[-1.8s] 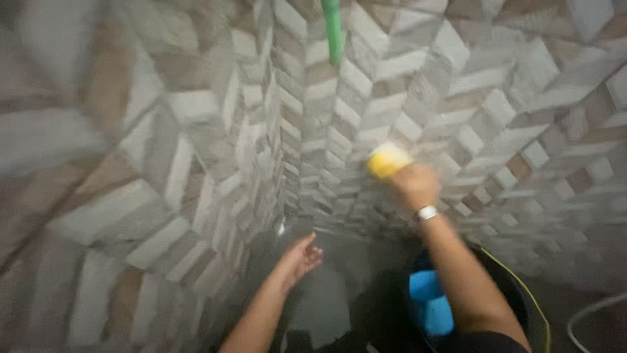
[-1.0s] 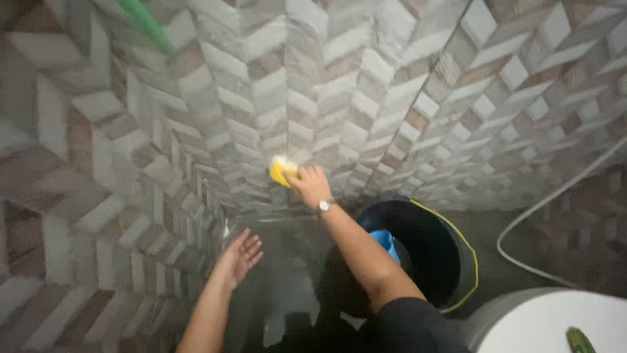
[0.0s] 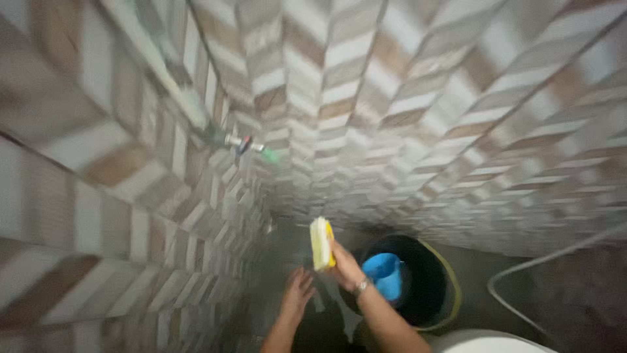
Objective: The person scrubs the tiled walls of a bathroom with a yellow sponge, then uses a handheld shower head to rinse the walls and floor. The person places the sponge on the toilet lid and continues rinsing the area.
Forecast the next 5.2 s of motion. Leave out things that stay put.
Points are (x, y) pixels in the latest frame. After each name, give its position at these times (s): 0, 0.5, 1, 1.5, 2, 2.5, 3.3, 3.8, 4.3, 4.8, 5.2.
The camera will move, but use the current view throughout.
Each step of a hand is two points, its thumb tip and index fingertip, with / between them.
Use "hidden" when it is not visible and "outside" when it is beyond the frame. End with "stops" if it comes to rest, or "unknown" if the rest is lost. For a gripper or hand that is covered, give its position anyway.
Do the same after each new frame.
yellow scrubbing sponge brush: (321, 244) (367, 336) outside outside outside outside outside stops
white handheld shower head with hose: hidden outside outside outside outside outside outside outside (464, 282) (388, 288) (390, 265)
left hand: (299, 270)/(300, 270) outside/(269, 347) outside outside outside outside outside outside outside/(469, 338) outside/(482, 342) outside/(462, 335)
right hand: (332, 242)/(320, 242) (366, 314)/(358, 307) outside outside outside outside outside outside outside outside (475, 336)/(455, 352)

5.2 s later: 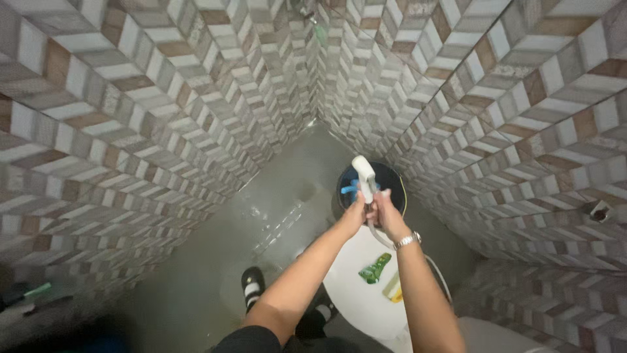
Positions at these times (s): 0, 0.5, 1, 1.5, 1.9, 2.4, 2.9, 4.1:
white handheld shower head with hose: (363, 172) (341, 172) (336, 156) (321, 164) (303, 170) (307, 161) (305, 160) (353, 113)
left hand: (359, 193)/(376, 197) (347, 193)/(336, 188) (248, 209)/(240, 205) (241, 210)/(237, 207) (242, 211)/(240, 206) (241, 211)/(240, 207) (243, 218)/(241, 215) (238, 218)/(236, 213)
right hand: (380, 193)/(367, 202) (364, 183)/(351, 192) (360, 171)/(349, 174) (345, 176)/(338, 179) (332, 181)/(330, 185) (336, 176)/(333, 180) (326, 173)/(327, 176) (365, 136)/(360, 138)

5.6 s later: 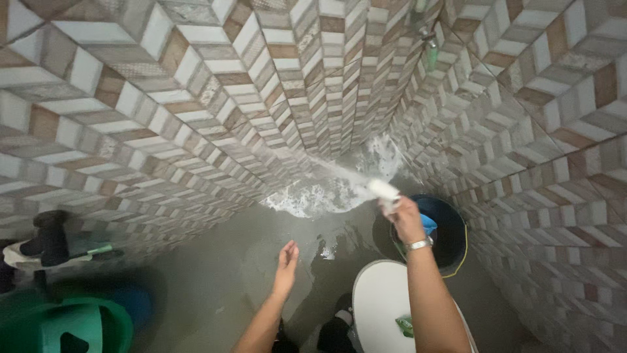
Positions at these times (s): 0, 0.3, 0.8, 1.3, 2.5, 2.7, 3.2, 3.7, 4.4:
white handheld shower head with hose: (384, 191) (376, 182) (342, 191) (389, 173) (513, 181) (528, 193) (523, 203) (526, 178) (522, 159)
left hand: (295, 251)/(292, 242) (293, 253)/(290, 244) (287, 254)/(284, 246) (277, 254)/(274, 246) (298, 243)/(294, 233) (296, 242)/(292, 232) (299, 244)/(294, 235) (296, 244)/(291, 235) (294, 248)/(288, 238)
right hand: (395, 204)/(388, 197) (388, 197)/(383, 194) (354, 200)/(355, 204) (395, 189)/(394, 191) (512, 194)/(507, 206) (522, 203)/(515, 217) (527, 208)/(515, 226) (518, 198)/(511, 199) (510, 183)/(506, 181)

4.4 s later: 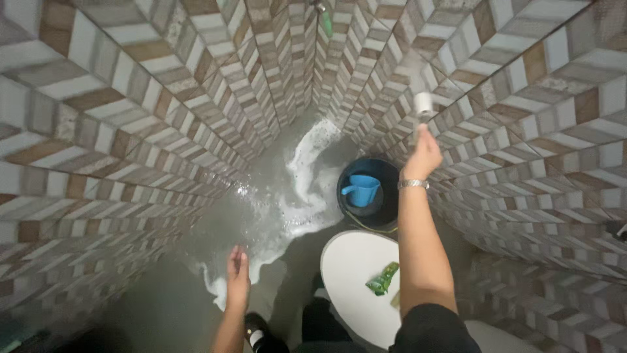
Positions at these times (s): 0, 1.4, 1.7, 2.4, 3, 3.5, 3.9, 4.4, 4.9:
white handheld shower head with hose: (423, 106) (355, 159) (303, 199) (343, 149) (336, 155) (346, 131) (350, 149) (306, 185) (303, 171)
left hand: (243, 257)/(237, 249) (236, 278)/(229, 272) (234, 284)/(229, 277) (213, 294)/(209, 285) (217, 289)/(212, 281) (213, 290)/(209, 282) (215, 286)/(210, 277) (219, 287)/(215, 277) (218, 292)/(212, 283)
right hand: (419, 131)/(416, 130) (357, 167)/(368, 177) (309, 200)/(318, 203) (356, 151)/(345, 163) (347, 164)/(339, 165) (350, 145)/(347, 149) (357, 164)/(349, 162) (322, 186)/(313, 189) (314, 190)/(308, 186)

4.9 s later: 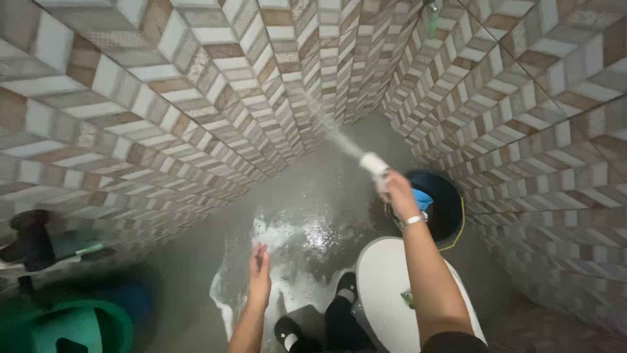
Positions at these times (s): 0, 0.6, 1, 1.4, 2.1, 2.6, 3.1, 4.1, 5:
white handheld shower head with hose: (374, 166) (350, 171) (364, 166) (387, 158) (417, 157) (350, 179) (329, 183) (452, 132) (551, 139)
right hand: (381, 187)/(375, 181) (360, 181)/(359, 182) (379, 173)/(380, 179) (403, 173)/(402, 173) (417, 172)/(405, 171) (361, 188)/(358, 183) (336, 195)/(341, 197) (432, 153)/(426, 154) (507, 157)/(498, 164)

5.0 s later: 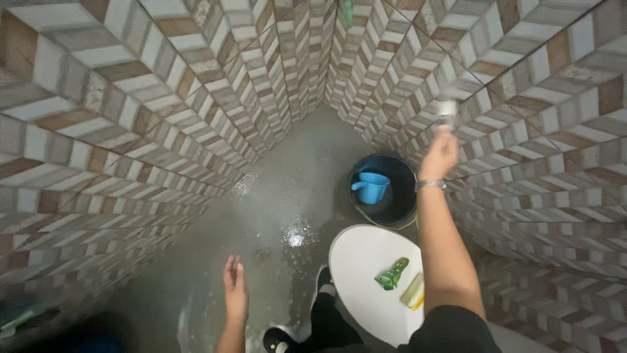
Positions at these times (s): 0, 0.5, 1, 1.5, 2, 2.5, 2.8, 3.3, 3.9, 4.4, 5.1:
yellow scrubbing sponge brush: (414, 292) (414, 292) (414, 292) (414, 292) (414, 292) (414, 292) (414, 292) (414, 292) (436, 315) (456, 278) (299, 216)
white handheld shower head with hose: (447, 113) (414, 140) (460, 128) outside outside outside outside outside outside outside hidden
left hand: (239, 266)/(232, 256) (238, 269)/(229, 262) (241, 261)/(231, 253) (286, 229)/(276, 217) (356, 219)/(348, 206) (494, 211)/(502, 215) (512, 222)/(524, 227) (478, 230)/(485, 234) (398, 230)/(406, 230) (288, 236)/(305, 225) (107, 267)/(145, 246)
right hand: (440, 129)/(434, 136) (417, 144)/(417, 156) (440, 145)/(439, 149) (578, 227)/(591, 229) outside outside outside (531, 277)/(553, 282) (446, 323)/(447, 325) (455, 289)/(456, 279) (290, 233)/(287, 220)

